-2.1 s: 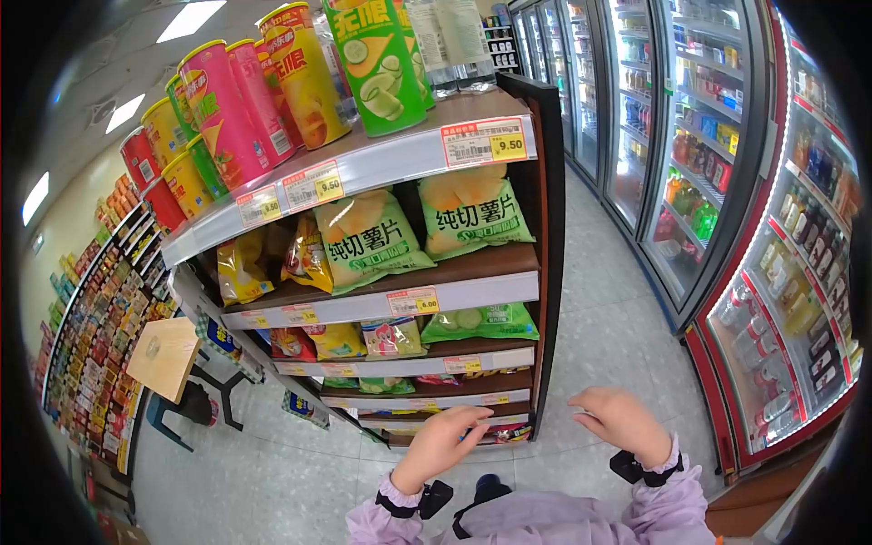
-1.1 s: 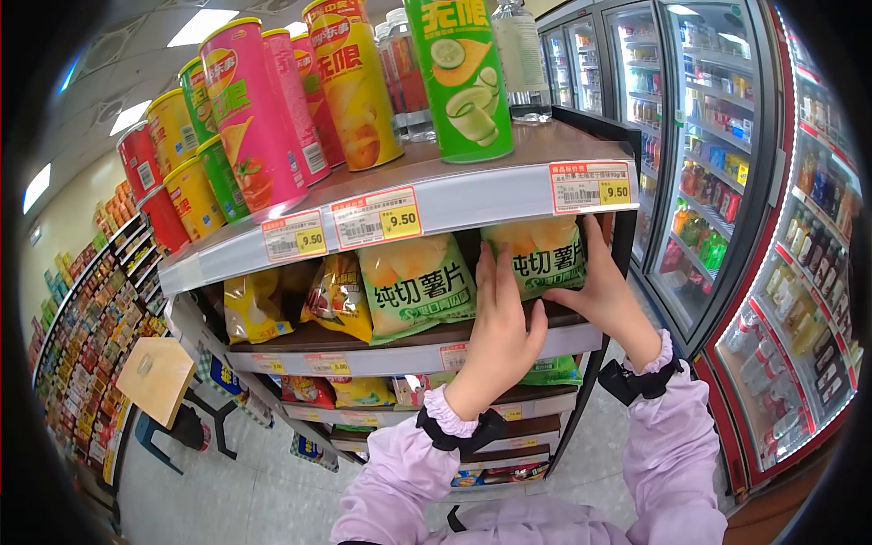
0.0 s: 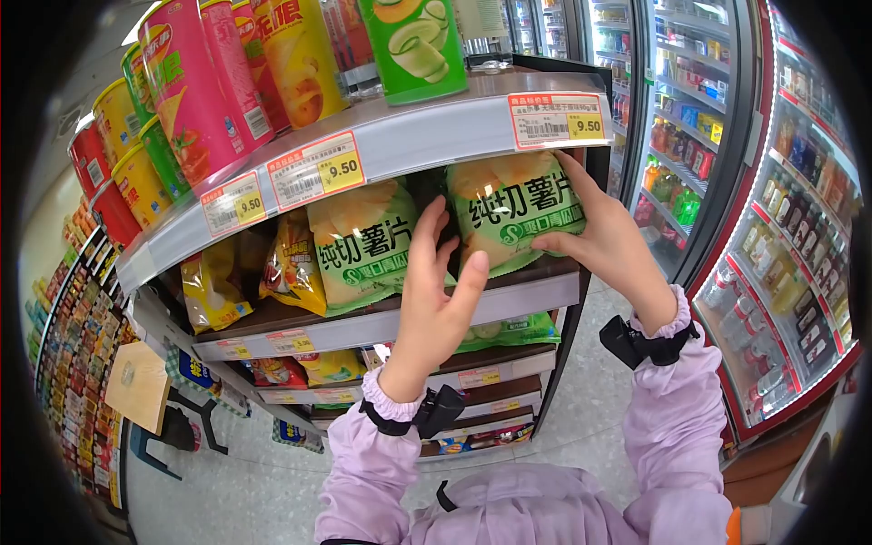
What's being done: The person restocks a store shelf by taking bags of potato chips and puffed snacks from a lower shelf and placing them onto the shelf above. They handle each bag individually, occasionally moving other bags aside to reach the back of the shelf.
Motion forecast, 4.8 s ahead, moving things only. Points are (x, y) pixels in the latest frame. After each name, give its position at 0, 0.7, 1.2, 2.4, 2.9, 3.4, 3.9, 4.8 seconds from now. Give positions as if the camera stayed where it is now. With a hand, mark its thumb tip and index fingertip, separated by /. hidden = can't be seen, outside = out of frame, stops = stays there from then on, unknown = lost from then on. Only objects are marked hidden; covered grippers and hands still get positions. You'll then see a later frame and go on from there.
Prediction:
light green Copico chip bag: (515, 204) (512, 199) (529, 258) (531, 460) (514, 465) (512, 442) (495, 412) hidden
left hand: (481, 257)/(437, 202) (491, 259)/(460, 202) (532, 365)/(452, 291) (507, 496)/(497, 456) (498, 497)/(493, 463) (506, 468)/(499, 448) (487, 428)/(480, 415) (465, 378)/(459, 365)
right hand: (544, 243)/(561, 155) (529, 237)/(565, 162) (577, 348)/(603, 249) (540, 494)/(554, 452) (524, 491)/(537, 465) (526, 462)/(539, 445) (509, 430)/(518, 413) (501, 375)/(504, 365)

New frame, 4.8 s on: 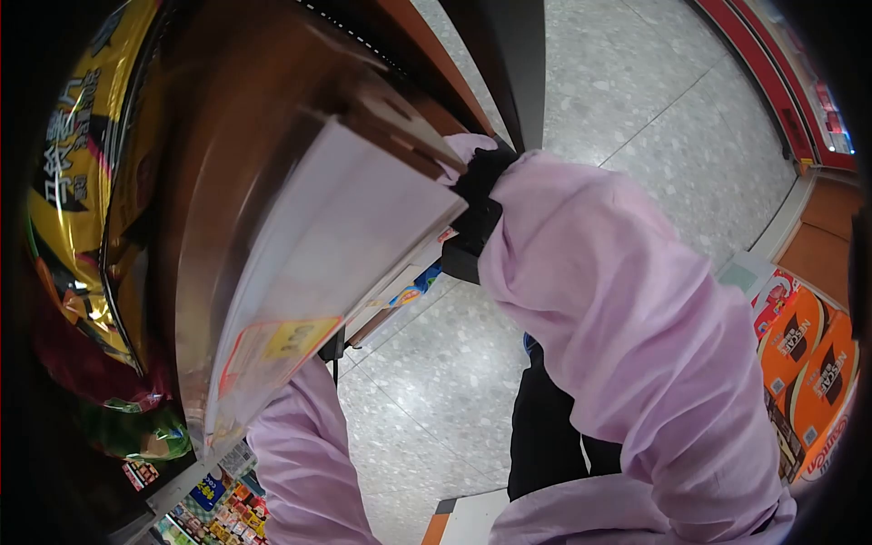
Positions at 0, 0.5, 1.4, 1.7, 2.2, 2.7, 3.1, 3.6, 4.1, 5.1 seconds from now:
left hand: (292, 197)/(272, 178) (293, 222)/(269, 201) (461, 364)/(414, 308) outside/(438, 538) unknown
right hand: (342, 132)/(329, 103) (327, 133)/(322, 109) (512, 382)/(507, 302) outside unknown

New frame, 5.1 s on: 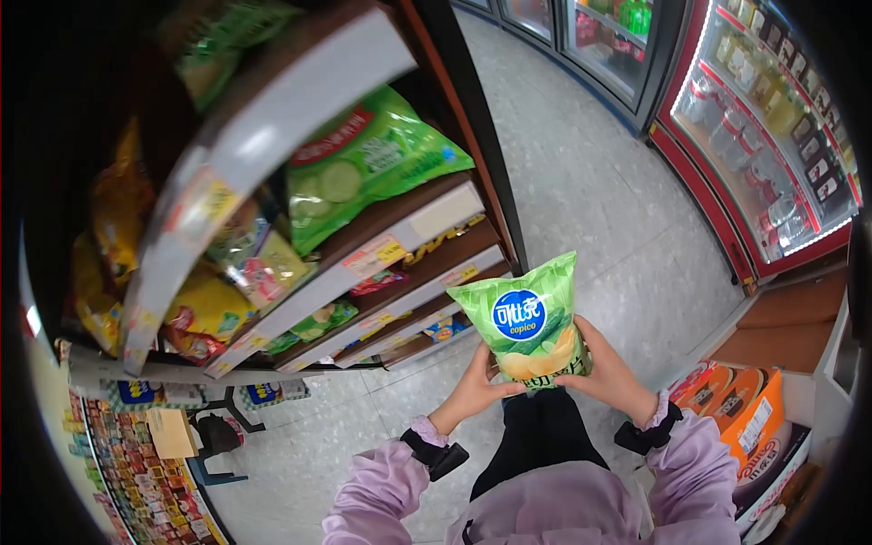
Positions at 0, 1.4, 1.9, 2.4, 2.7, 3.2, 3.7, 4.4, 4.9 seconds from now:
light green Copico chip bag: (526, 327) (456, 220) (468, 216) hidden hidden hidden hidden hidden hidden
light green Copico chip bag: (225, 41) (225, 41) (225, 41) (225, 41) (225, 41) (225, 41) (225, 41) (225, 41) (203, 78)
left hand: (523, 389)/(503, 331) (435, 269)/(428, 256) unknown
right hand: (558, 384)/(573, 315) (474, 261)/(476, 232) (469, 255)/(473, 225) (477, 255)/(479, 232) (492, 300)/(500, 271) (491, 396)/(485, 362) (436, 469)/(416, 429) (204, 61)/(210, 8) (185, 64)/(209, 34)

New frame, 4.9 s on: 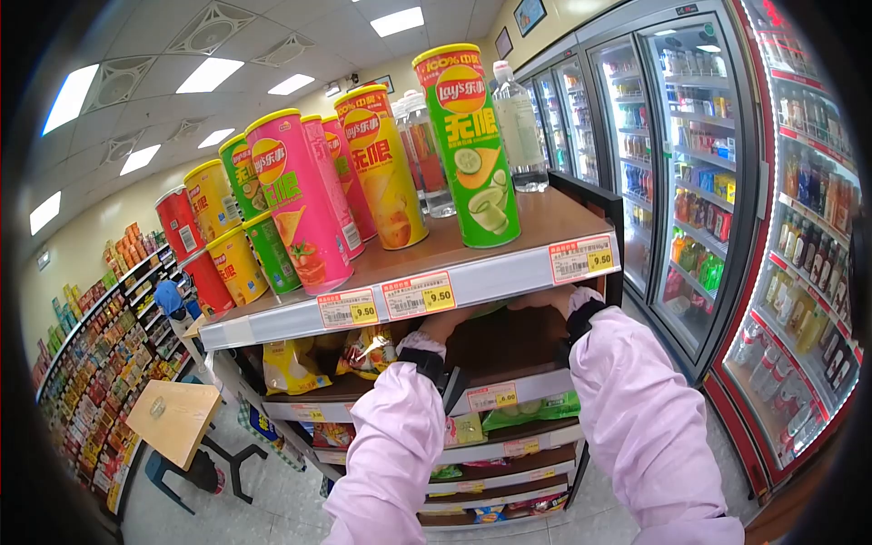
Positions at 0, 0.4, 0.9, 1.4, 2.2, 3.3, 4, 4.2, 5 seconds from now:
light green Copico chip bag: (488, 308) (501, 307) (509, 326) (542, 416) (567, 507) (543, 478) stops
left hand: (485, 303)/(477, 277) (487, 309)/(478, 289) (495, 361)/(471, 344) (537, 491)/(492, 427) (552, 534)/(546, 512) (529, 490)/(523, 473) (530, 490)/(520, 471) stops
right hand: (504, 310)/(507, 288) (507, 313)/(511, 283) (535, 370)/(544, 331) (563, 495)/(602, 425) (578, 541)/(597, 506) (551, 491)/(562, 469) (552, 486)/(560, 465) (551, 486)/(559, 465) (551, 487)/(567, 464)

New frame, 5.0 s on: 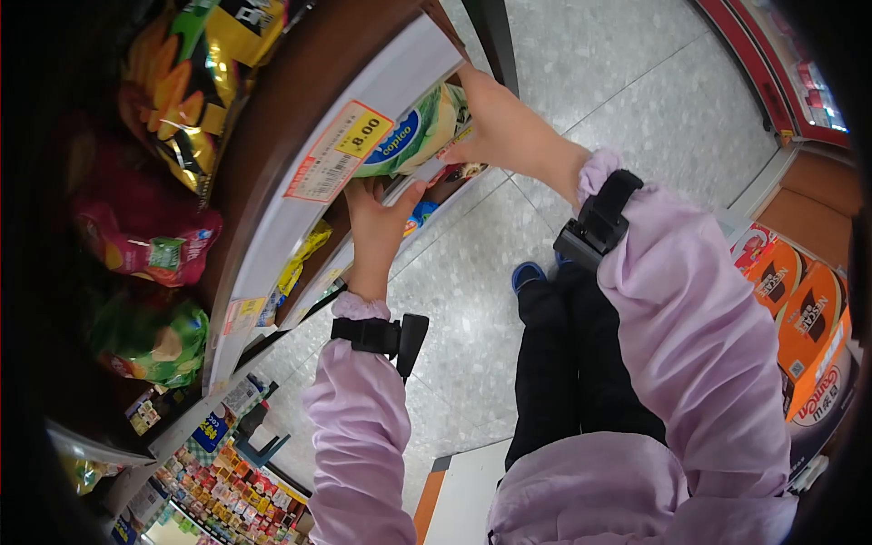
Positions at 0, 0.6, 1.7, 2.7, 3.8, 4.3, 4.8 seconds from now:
left hand: (423, 187)/(365, 148) (461, 335)/(435, 287) outside unknown
right hand: (450, 147)/(447, 64) (535, 328)/(541, 236) unknown

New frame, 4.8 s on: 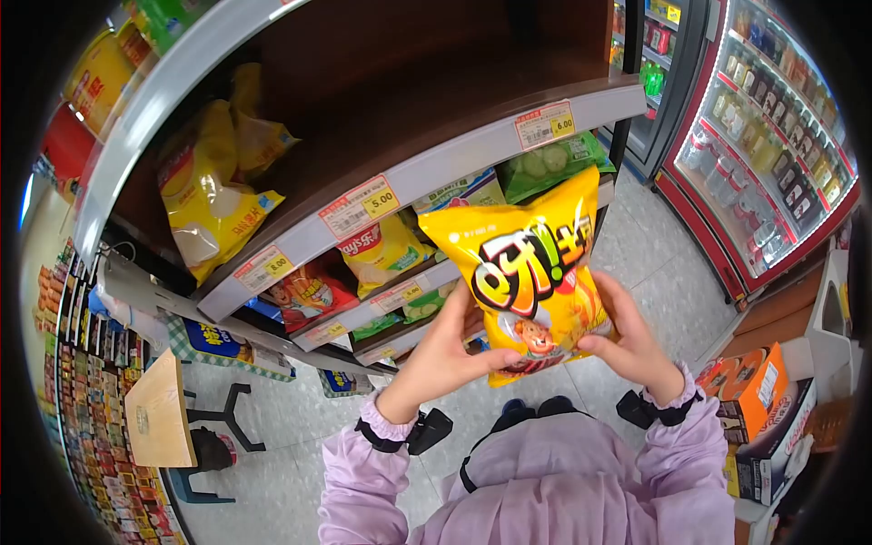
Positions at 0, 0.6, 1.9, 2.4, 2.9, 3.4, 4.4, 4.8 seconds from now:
yellow Orion potato snack bag: (529, 279) (572, 316) (524, 295) (515, 295) stops
lemon-yellow snack bag: (468, 320) (468, 320) (468, 320) (468, 320) (468, 320) (468, 322) (468, 327) (476, 336)
left hand: (517, 356)/(486, 267) (560, 359)/(545, 318) (492, 297)/(483, 291) (486, 292)/(474, 281) (489, 307)/(481, 298) unknown
right hand: (577, 348)/(588, 271) (594, 361)/(596, 323) (524, 314)/(526, 296) (519, 314)/(523, 290) (517, 318)/(521, 295) (479, 318)/(478, 305) (480, 324)/(483, 314) (491, 332)/(502, 321)

